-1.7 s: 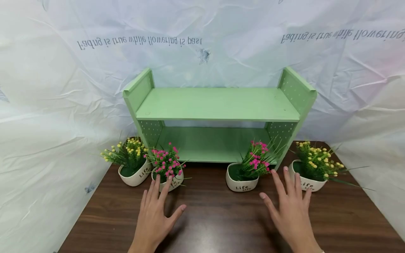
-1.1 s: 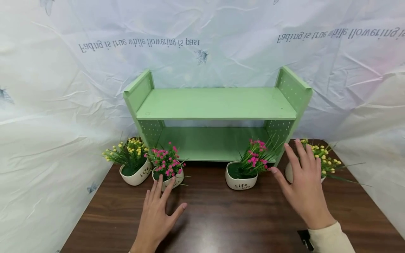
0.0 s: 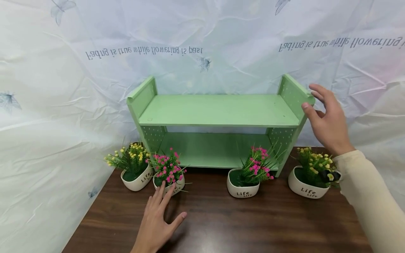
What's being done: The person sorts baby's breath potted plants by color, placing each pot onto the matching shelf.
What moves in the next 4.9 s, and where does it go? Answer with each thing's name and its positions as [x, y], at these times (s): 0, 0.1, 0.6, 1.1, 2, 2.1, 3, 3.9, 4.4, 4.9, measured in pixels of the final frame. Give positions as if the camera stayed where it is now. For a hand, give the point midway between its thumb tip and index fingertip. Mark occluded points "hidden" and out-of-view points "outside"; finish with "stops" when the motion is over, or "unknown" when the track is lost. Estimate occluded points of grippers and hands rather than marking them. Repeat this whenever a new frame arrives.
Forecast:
pink-flowered plant in white pot: [168, 175] [168, 175] [168, 175] [168, 175] [168, 175] [168, 175] [169, 175] [174, 177] [175, 176] [178, 172]
left hand: [181, 200] [181, 200] [179, 201] [162, 195] [161, 188] [162, 189] [166, 191] [170, 193] [169, 193] [172, 190]
right hand: [310, 92] [307, 92] [301, 98] [301, 98] [303, 97] stops

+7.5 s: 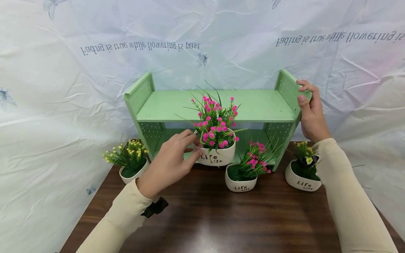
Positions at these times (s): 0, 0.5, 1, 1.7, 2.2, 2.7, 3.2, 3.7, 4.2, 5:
pink-flowered plant in white pot: [216, 134] [228, 123] [242, 102] [256, 90] [260, 88] [264, 85] [268, 84] stops
left hand: [204, 153] [215, 141] [231, 121] [247, 106] [251, 103] [257, 99] [260, 98] [263, 97] [258, 117] [240, 167]

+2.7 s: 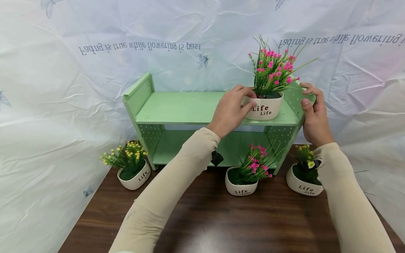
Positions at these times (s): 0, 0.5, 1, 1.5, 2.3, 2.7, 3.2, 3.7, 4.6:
left hand: [259, 101] [263, 100] [266, 99] [261, 120] [241, 171] [237, 182] [240, 189] stops

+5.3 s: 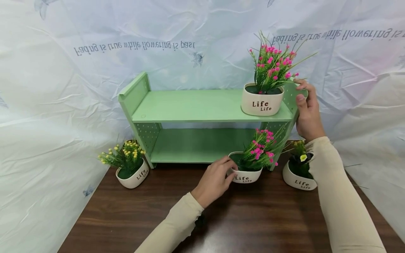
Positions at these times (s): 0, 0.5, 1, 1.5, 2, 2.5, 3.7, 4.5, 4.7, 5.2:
pink-flowered plant in white pot: [249, 158] [253, 150] [250, 146] [251, 143] [251, 142] [237, 143] [210, 141] [184, 95] [182, 91] [183, 89]
left hand: [240, 174] [244, 166] [242, 158] [244, 154] [244, 153] [228, 156] [194, 160] [167, 115] [166, 108] [171, 104]

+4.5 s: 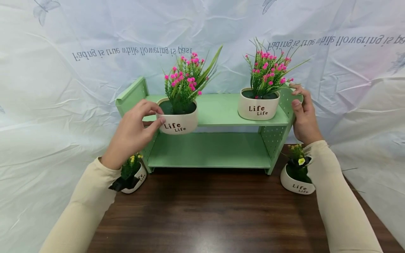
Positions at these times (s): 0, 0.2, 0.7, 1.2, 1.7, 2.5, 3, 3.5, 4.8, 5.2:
pink-flowered plant in white pot: [180, 100] [179, 96] [180, 93] [180, 93] [179, 92] [178, 90] stops
left hand: [164, 119] [164, 112] [169, 108] [173, 114] [173, 112] [172, 109] [171, 108] [163, 108] [103, 175] [119, 180]

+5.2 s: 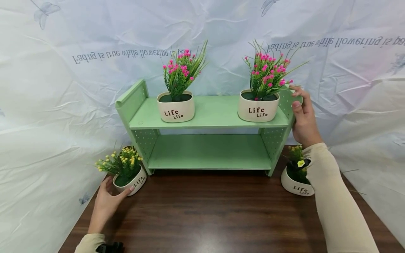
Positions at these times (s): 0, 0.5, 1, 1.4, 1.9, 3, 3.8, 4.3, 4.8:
left hand: [119, 182] [121, 181] [123, 178] [124, 175] [125, 175] [125, 178] [124, 183] [122, 184] [120, 184]

